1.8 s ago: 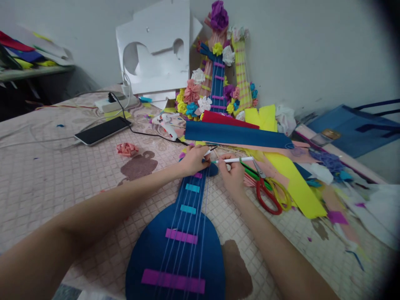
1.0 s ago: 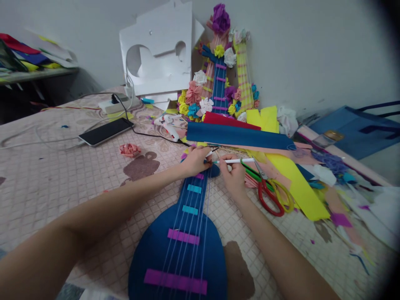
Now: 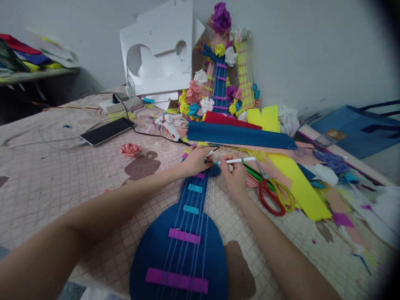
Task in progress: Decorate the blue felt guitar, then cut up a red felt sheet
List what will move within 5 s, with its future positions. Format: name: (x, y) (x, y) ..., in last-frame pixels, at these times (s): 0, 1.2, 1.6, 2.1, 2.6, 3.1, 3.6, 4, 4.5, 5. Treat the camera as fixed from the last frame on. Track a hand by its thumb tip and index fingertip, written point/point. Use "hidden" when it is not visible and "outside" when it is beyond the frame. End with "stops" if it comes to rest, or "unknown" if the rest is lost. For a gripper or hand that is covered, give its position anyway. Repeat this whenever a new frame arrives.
white marker with green tip: (236, 161) (236, 161) (236, 160) (236, 160) (237, 161) (236, 160) (236, 160) (236, 160) (243, 159) (251, 177)
white marker cap: (209, 153) (209, 154) (209, 153) (209, 153) (209, 154) (209, 153) (209, 154) (210, 154) (209, 153) (176, 151)
left hand: (210, 163)/(209, 161) (209, 163)/(209, 161) (209, 163)/(209, 161) (209, 164)/(209, 161) (209, 164)/(209, 162) (209, 164)/(209, 161) (210, 164)/(209, 161) (209, 164)/(209, 161) (209, 164)/(209, 161) (183, 163)/(181, 160)
right hand: (223, 161)/(221, 163) (224, 161)/(222, 162) (224, 160)/(222, 162) (223, 160)/(222, 162) (223, 161)/(221, 162) (223, 160)/(222, 162) (224, 160)/(222, 162) (223, 160)/(222, 162) (229, 158)/(227, 161) (236, 170)/(232, 168)

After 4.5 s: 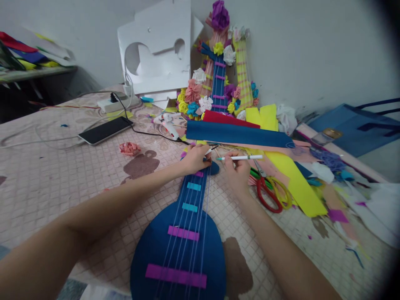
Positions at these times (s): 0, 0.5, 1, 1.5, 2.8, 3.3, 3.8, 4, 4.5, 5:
blue felt guitar: (184, 232) (184, 232) (184, 232) (182, 232) (190, 207) stops
white marker with green tip: (241, 157) (249, 175) (252, 227) (244, 277) (231, 261) (247, 229) (218, 215) (214, 223) (208, 230) (205, 233)
white marker cap: (208, 152) (175, 150) (163, 162) (165, 175) (172, 164) (146, 216) (153, 243) stops
left hand: (208, 163)/(208, 160) (181, 162)/(180, 159) (176, 177)/(166, 173) (182, 193)/(174, 183) (190, 177)/(182, 170) (165, 246)/(150, 232) (171, 254)/(155, 258) (169, 249)/(155, 257) stops
right hand: (227, 157)/(226, 160) (234, 169)/(230, 167) (235, 215)/(231, 207) (223, 297)/(220, 252) (214, 273)/(210, 239) (229, 221)/(215, 207) (203, 218)/(201, 212) (199, 226)/(198, 225) (192, 234)/(191, 236) (190, 238)/(189, 241)

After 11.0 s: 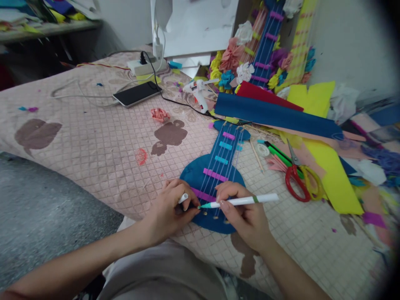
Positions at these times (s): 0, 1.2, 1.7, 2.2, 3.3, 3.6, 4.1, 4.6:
white marker with green tip: (239, 202) (250, 215) (246, 217) (245, 216) (256, 205) (246, 209) (243, 211) (243, 212)
white marker cap: (184, 197) (190, 198) (193, 201) stops
left hand: (195, 207)/(186, 210) (199, 212)/(192, 210) (199, 210)/(197, 211) stops
right hand: (220, 203)/(218, 205) (229, 216)/(226, 216) (225, 216)/(222, 219) (224, 215)/(222, 218) (235, 208)/(230, 204) (225, 213)/(222, 212) (221, 216)/(218, 215) (222, 217)/(218, 216)

